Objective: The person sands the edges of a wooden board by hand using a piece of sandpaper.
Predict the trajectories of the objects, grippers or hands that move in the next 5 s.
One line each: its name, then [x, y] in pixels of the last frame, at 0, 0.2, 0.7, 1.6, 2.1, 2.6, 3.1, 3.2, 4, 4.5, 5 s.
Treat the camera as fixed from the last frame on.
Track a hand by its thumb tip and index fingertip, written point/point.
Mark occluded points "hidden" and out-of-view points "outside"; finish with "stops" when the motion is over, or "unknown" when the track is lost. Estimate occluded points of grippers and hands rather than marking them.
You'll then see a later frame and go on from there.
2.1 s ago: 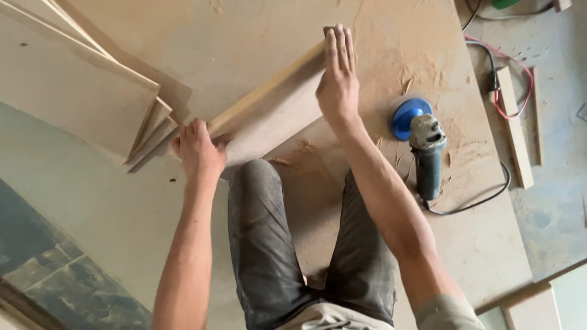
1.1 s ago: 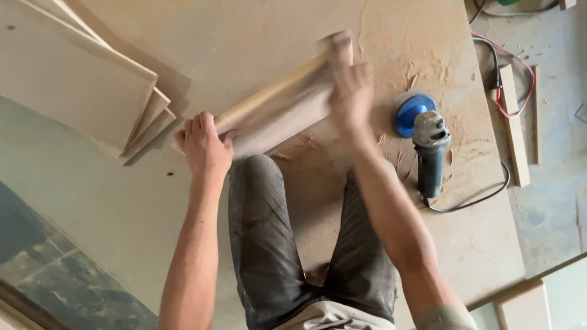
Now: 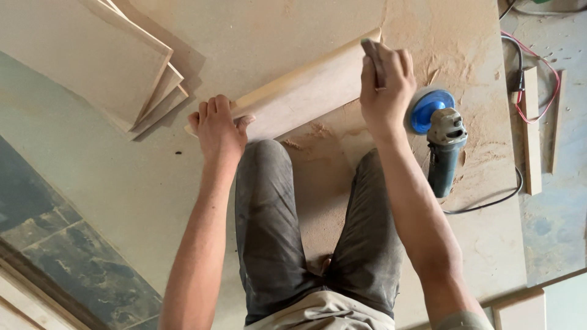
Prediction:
light wooden board with rounded edge: [295, 93] [295, 94] [285, 97] [290, 94] [287, 91] [297, 85] [304, 80] [313, 80] [327, 23] [287, 82] [272, 72]
dark red piece of sandpaper: [371, 55] [342, 45] [301, 63] [327, 50] [348, 32] [380, 26] [408, 67] [408, 69] [408, 88] [407, 99] [339, 73]
left hand: [252, 118]/[229, 105] [252, 119]/[230, 107] [244, 119]/[229, 103] [245, 117]/[227, 104] [244, 115]/[224, 102] [247, 118]/[227, 105] [252, 110]/[230, 99] [268, 109]/[243, 101] [285, 6]/[265, 20] [228, 101]/[225, 89] [231, 84]/[217, 66]
right hand: [370, 58]/[371, 47] [355, 68]/[338, 40] [315, 96]/[296, 60] [359, 69]/[345, 34] [363, 60]/[347, 24] [371, 65]/[365, 33] [381, 87]/[378, 67] [401, 86]/[401, 70] [373, 117]/[377, 97] [418, 87]/[412, 87] [352, 99]/[347, 72]

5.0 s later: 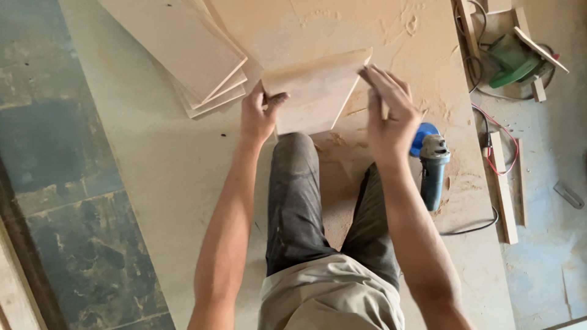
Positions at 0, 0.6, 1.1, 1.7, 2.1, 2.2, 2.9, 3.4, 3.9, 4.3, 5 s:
light wooden board with rounded edge: [315, 90] [318, 91] [344, 86] [348, 81] [313, 91] [321, 92] [324, 92] [360, 70] [324, 85] [307, 74] [313, 77]
dark red piece of sandpaper: [367, 75] [352, 41] [293, 66] [308, 59] [319, 61] [398, 43] [339, 55] [290, 59] [359, 32] hidden hidden
left hand: [287, 93]/[280, 81] [296, 93]/[289, 78] [296, 95]/[291, 80] [296, 97]/[291, 81] [296, 97]/[289, 83] [294, 96]/[286, 83] [296, 94]/[288, 73] [299, 91]/[297, 75] [299, 81]/[289, 62] [299, 75]/[287, 60] [298, 82]/[287, 66]
right hand: [373, 90]/[374, 69] [348, 84]/[338, 39] [312, 103]/[301, 63] [329, 100]/[321, 54] [350, 98]/[338, 51] [401, 82]/[393, 38] [341, 94]/[325, 55] [331, 97]/[304, 54] [356, 82]/[347, 29] [329, 80]/[314, 42] [336, 79]/[334, 36]

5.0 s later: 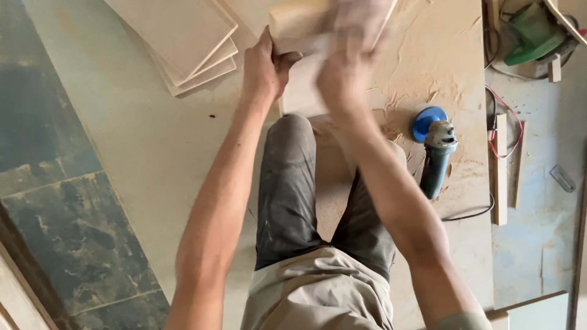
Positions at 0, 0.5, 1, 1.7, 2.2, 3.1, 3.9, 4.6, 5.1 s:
light wooden board with rounded edge: [312, 50] [364, 36] [308, 48] [321, 54] [381, 40] [366, 51] [328, 49] [361, 29] [329, 49]
dark red piece of sandpaper: hidden [285, 24] [314, 19] [361, 11] [320, 33] [307, 36] outside [308, 10] [356, 6]
left hand: [295, 55]/[283, 35] [282, 46]/[281, 32] [287, 50]/[276, 28] [301, 63]/[289, 41] [309, 62]/[300, 47] [311, 64]/[305, 49] [305, 53]/[291, 34] [300, 51]/[289, 28] [309, 48]/[298, 28]
right hand: [339, 56]/[342, 3] [327, 57]/[301, 24] [334, 56]/[329, 8] [350, 68]/[361, 13] [333, 74]/[326, 30] [337, 79]/[329, 30] [351, 43]/[341, 1] [334, 50]/[319, 8] [354, 46]/[338, 8]

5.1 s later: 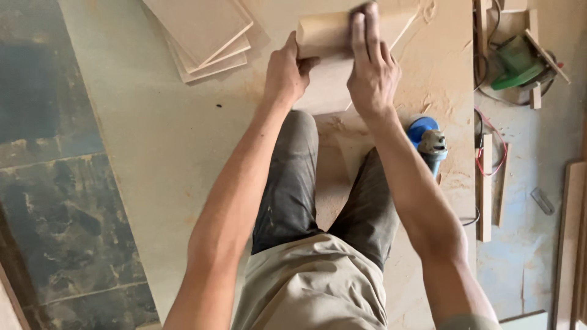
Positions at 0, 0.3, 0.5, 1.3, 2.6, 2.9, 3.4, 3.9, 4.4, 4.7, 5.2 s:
light wooden board with rounded edge: [334, 60] [337, 59] [365, 52] [337, 58] [330, 69] [364, 65] [343, 75] [339, 63] [340, 71] [336, 69] [334, 66]
dark red piece of sandpaper: [360, 20] [372, 26] [324, 31] [412, 19] [352, 39] [341, 44] [471, 40] [384, 27] [412, 22] [407, 28] [406, 25]
left hand: [315, 57]/[306, 39] [316, 60]/[304, 39] [312, 55]/[306, 36] [307, 64]/[297, 42] [310, 78]/[298, 63] [310, 78]/[301, 57] [317, 75]/[308, 58] [314, 74]/[308, 54] [312, 73]/[305, 51] [309, 76]/[305, 52] [312, 76]/[302, 56]
right hand: [357, 57]/[344, 21] [372, 54]/[360, 18] [348, 68]/[338, 33] [370, 62]/[385, 25] [372, 76]/[372, 30] [365, 81]/[367, 29] [453, 64]/[472, 22] [391, 65]/[405, 25] [377, 64]/[392, 23] [380, 63]/[398, 25] [377, 55]/[401, 28]

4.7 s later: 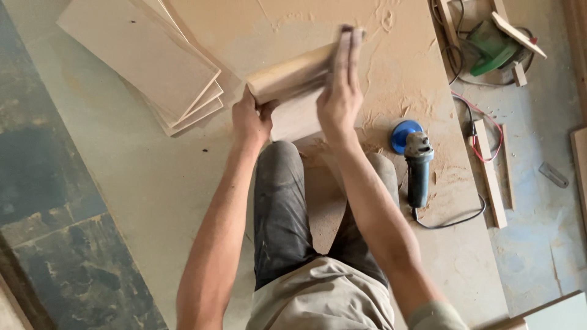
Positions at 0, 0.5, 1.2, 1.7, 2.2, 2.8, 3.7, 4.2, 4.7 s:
light wooden board with rounded edge: [298, 90] [295, 88] [298, 92] [320, 73] [295, 87] [292, 86] [311, 105] [296, 98] [322, 69]
dark red piece of sandpaper: [346, 42] [340, 42] [328, 37] [252, 60] [306, 42] [303, 48] [333, 68] [300, 67] [269, 67]
left hand: [274, 102]/[265, 81] [277, 102]/[264, 86] [276, 95]/[263, 82] [275, 93]/[267, 78] [272, 94]/[260, 77] [276, 92]/[264, 76] [288, 117]/[273, 98] [285, 107]/[266, 88] [277, 97]/[262, 83]
right hand: [333, 77]/[335, 42] [324, 73]/[334, 47] [320, 69]/[315, 33] [292, 98]/[264, 57] [308, 86]/[291, 49] [303, 90]/[285, 56] [331, 95]/[328, 66] [306, 103]/[288, 70] [298, 104]/[269, 75]

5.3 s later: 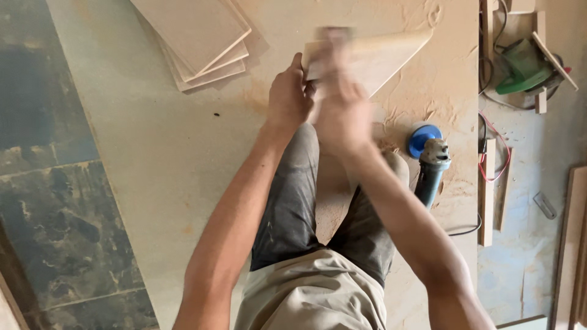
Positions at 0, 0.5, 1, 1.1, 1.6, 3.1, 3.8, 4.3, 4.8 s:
light wooden board with rounded edge: [371, 64] [373, 66] [336, 76] [358, 64] [368, 61] [366, 53] [376, 85] [374, 89] [354, 85]
dark red piece of sandpaper: [334, 40] [345, 37] [377, 36] [313, 43] [322, 46] [305, 34] [418, 56] [427, 61] [426, 106]
left hand: [320, 78]/[306, 62] [311, 86]/[297, 55] [312, 80]/[290, 54] [311, 76]/[297, 59] [314, 81]/[301, 58] [300, 79]/[282, 53] [337, 88]/[332, 72] [317, 84]/[325, 83] [304, 79]/[308, 69]
right hand: [336, 91]/[331, 46] [357, 88]/[351, 39] [355, 81]/[350, 25] [333, 82]/[320, 33] [351, 85]/[334, 44] [334, 85]/[320, 47] [425, 70]/[410, 71] [428, 81]/[420, 70] [432, 119]/[426, 111]

